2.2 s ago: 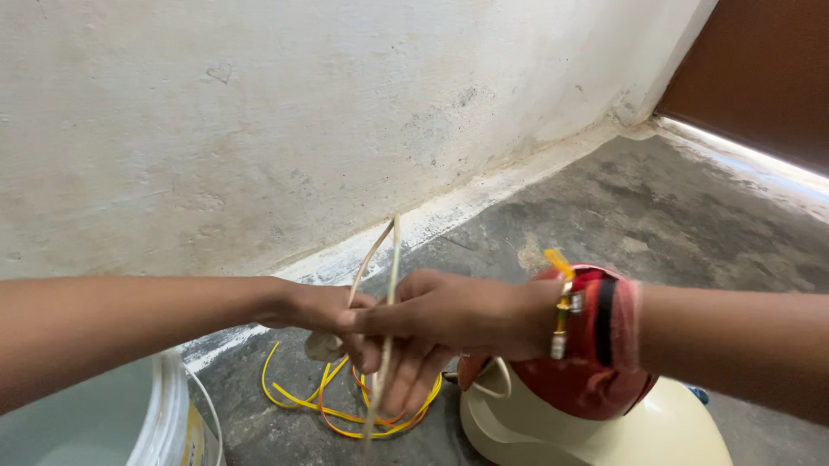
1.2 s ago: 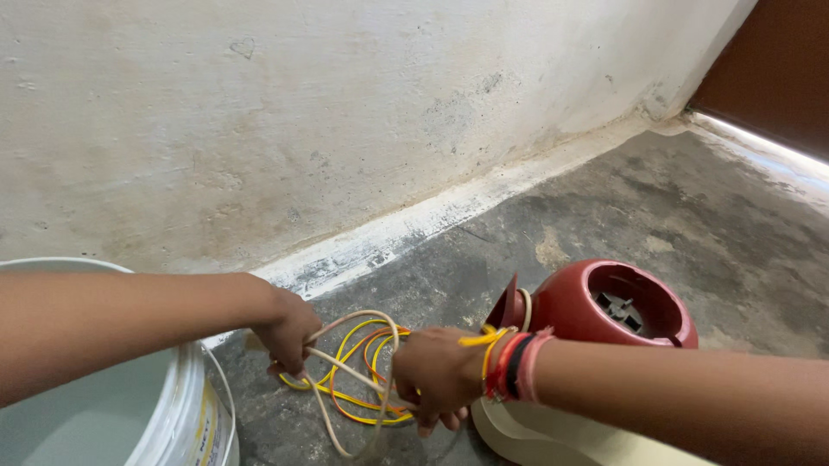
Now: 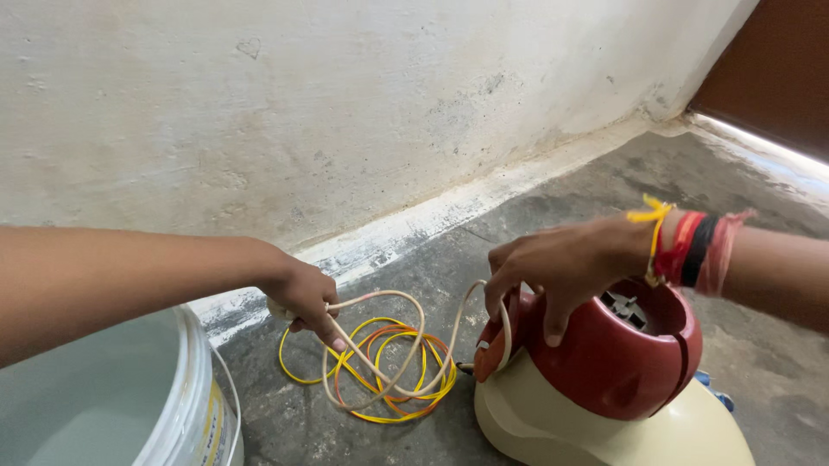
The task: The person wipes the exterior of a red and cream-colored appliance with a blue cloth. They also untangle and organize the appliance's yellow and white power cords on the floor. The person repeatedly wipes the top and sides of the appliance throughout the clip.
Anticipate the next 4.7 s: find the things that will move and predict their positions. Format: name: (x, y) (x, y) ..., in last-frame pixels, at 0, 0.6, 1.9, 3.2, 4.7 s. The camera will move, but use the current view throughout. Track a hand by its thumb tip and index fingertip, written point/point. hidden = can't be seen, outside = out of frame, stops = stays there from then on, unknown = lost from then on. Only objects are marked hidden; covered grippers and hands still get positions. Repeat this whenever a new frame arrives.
white power cord with plug: (382, 347) (326, 393) (440, 262) stops
blue cloth: (712, 391) (712, 391) (712, 391) (735, 373) (710, 353)
left hand: (341, 352)/(304, 334) (314, 366)/(288, 340) (655, 269)/(628, 262) (655, 270)/(617, 282) (660, 304)/(630, 246)
right hand: (536, 343)/(486, 311) (399, 378)/(419, 378) (690, 325)/(687, 321) (657, 382)/(649, 349) (617, 316)/(599, 305)

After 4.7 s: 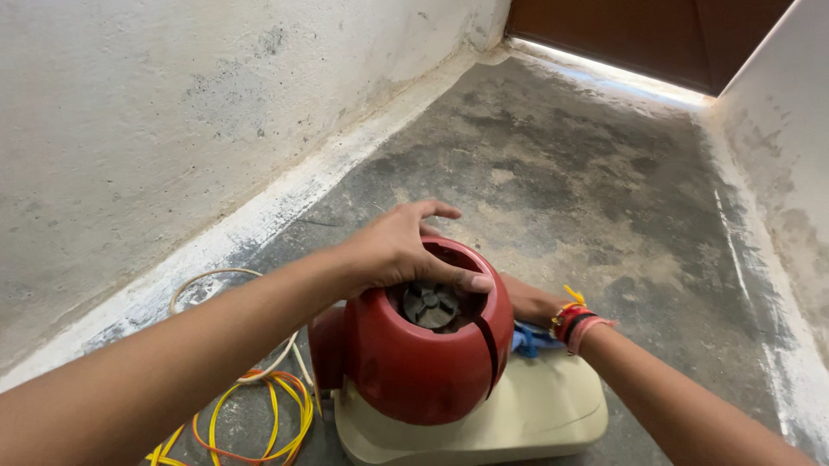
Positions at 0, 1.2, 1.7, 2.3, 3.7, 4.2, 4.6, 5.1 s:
blue cloth: (531, 337) (552, 379) (499, 452) (404, 439) (547, 362) (562, 361) (505, 331) (486, 347)
left hand: (477, 292)/(453, 220) (480, 289)/(439, 234) (483, 289)/(455, 267) (484, 282)/(454, 261) (481, 288)/(455, 269) (480, 293)/(458, 272) (470, 217)/(460, 256) (440, 191)/(433, 211)
right hand: (469, 290)/(456, 278) (546, 360)/(547, 325) outside/(460, 457) outside (494, 308)/(491, 296) (565, 345)/(572, 322) (513, 306)/(504, 277) (493, 331)/(509, 287)

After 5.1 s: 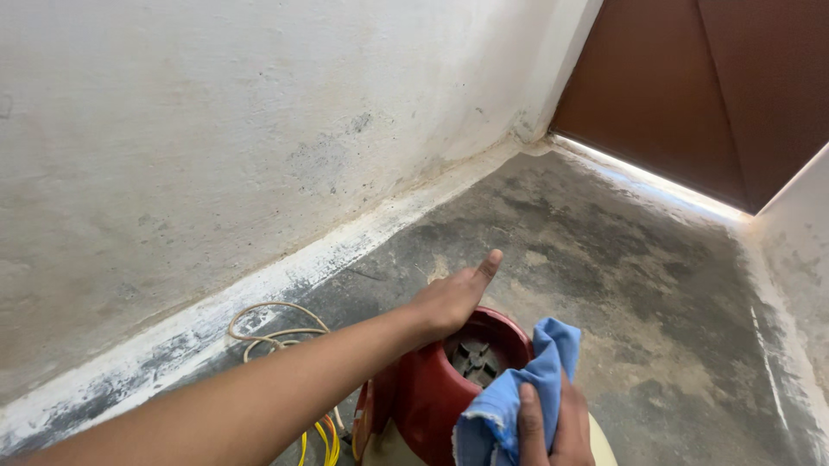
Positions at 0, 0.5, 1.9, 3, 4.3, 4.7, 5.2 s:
blue cloth: (521, 395) (550, 370) (575, 432) outside (577, 417) (602, 455) (587, 436)
left hand: (494, 255)/(478, 269) (511, 274)/(487, 275) (535, 325)/(501, 337) (535, 326)/(517, 312) (533, 373)/(509, 327) (522, 366)/(498, 323) (510, 368)/(479, 318)
right hand: (529, 380)/(544, 345) (509, 313)/(486, 312) (528, 381)/(536, 380) (608, 438)/(609, 410) (569, 364)/(566, 373) (611, 416)/(610, 396) (553, 387)/(576, 350)

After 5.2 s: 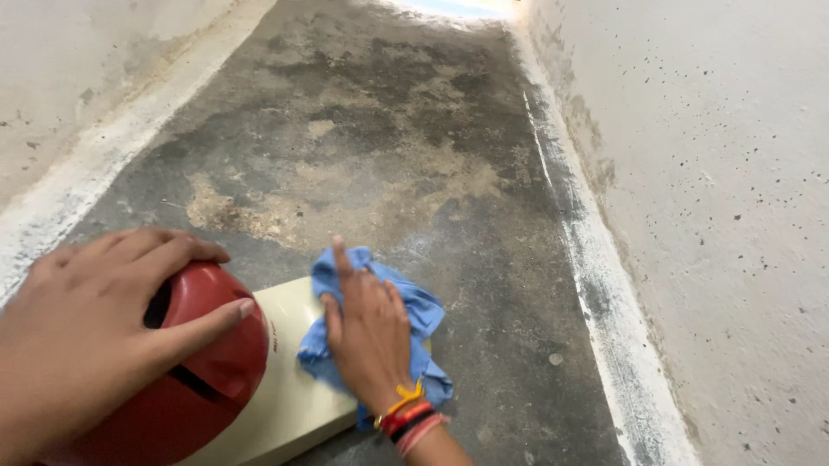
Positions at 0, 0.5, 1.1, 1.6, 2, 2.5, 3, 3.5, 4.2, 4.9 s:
blue cloth: (373, 330) (344, 317) (337, 312) (398, 353) (384, 319) (361, 397) (364, 376) (344, 412) (423, 403) (393, 382)
left hand: (236, 315)/(194, 266) (234, 317)/(195, 264) (247, 320)/(211, 275) (250, 314)/(219, 271) (250, 313)/(226, 271) (255, 308)/(228, 263) (255, 306)/(228, 261) (249, 310)/(225, 265) stops
right hand: (326, 299)/(343, 248) (286, 303)/(303, 275) (249, 297)/(254, 284) (393, 328)/(411, 301) (354, 270)/(364, 263) (310, 429)/(325, 396) (321, 378)/(333, 342) (297, 441)/(300, 432) (374, 456)/(362, 440) (358, 393)/(362, 370)

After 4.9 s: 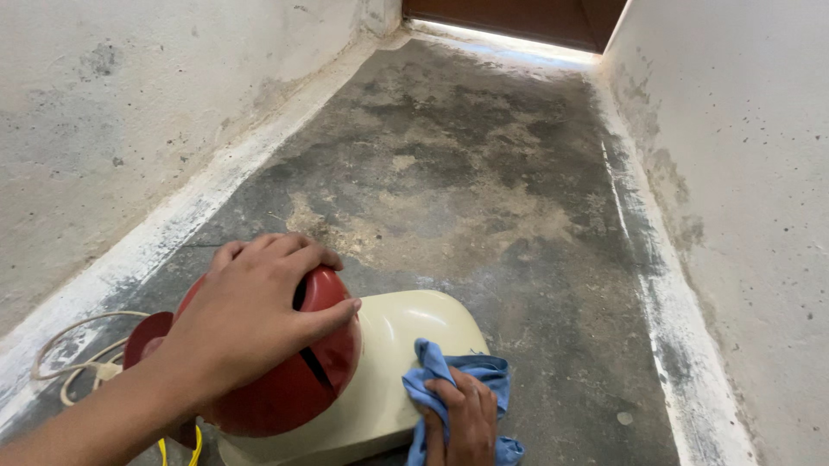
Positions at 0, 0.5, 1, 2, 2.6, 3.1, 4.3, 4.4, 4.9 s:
blue cloth: (460, 395) (438, 381) (441, 373) (430, 345) (470, 358) (488, 354) (273, 246) (315, 267) (278, 329)
left hand: (346, 306)/(328, 263) (323, 278)/(313, 248) (312, 260)/(297, 241) (316, 266)/(310, 245) (319, 270)/(309, 253) (320, 259)/(308, 246) (156, 213)/(201, 220) (156, 218)/(198, 226) (161, 224)/(182, 235)
right hand: (426, 401)/(432, 378) (386, 367)/(399, 317) (395, 353)/(410, 310) (376, 316)/(371, 287) (467, 287)/(468, 287) (466, 290)/(458, 300) (201, 199)/(223, 233) (269, 181)/(282, 224) (152, 341)/(146, 279)

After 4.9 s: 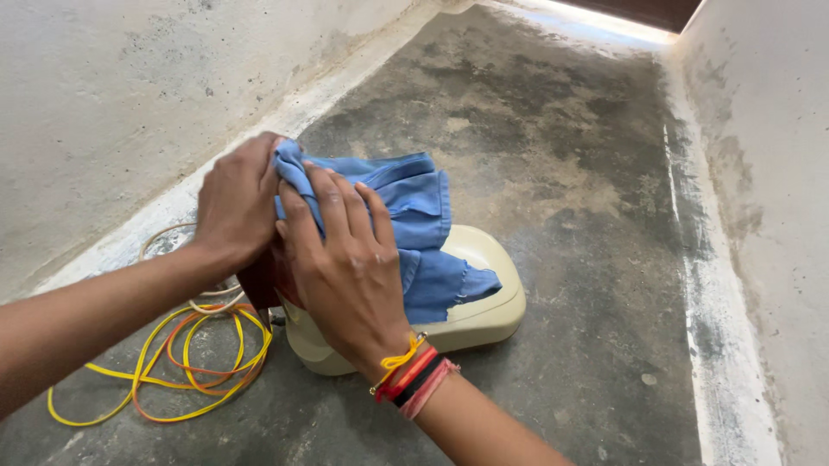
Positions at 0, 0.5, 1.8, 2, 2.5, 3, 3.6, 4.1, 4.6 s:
blue cloth: (389, 227) (388, 198) (341, 214) (321, 212) (374, 216) (437, 279) (483, 285) (507, 281) (468, 275)
left hand: (275, 145)/(282, 161) (265, 217)/(266, 222) (255, 178)/(295, 225) (272, 184)/(306, 217) (283, 205)/(314, 220) (290, 182)/(302, 213) (399, 182)/(376, 186) stops
right hand: (286, 226)/(287, 174) (266, 177)/(293, 188) (255, 236)/(261, 201) (308, 315)/(272, 283) (293, 167)/(314, 184) (429, 206)/(408, 225) (457, 211)/(449, 200) (476, 232)/(474, 218) (497, 205)/(505, 206)

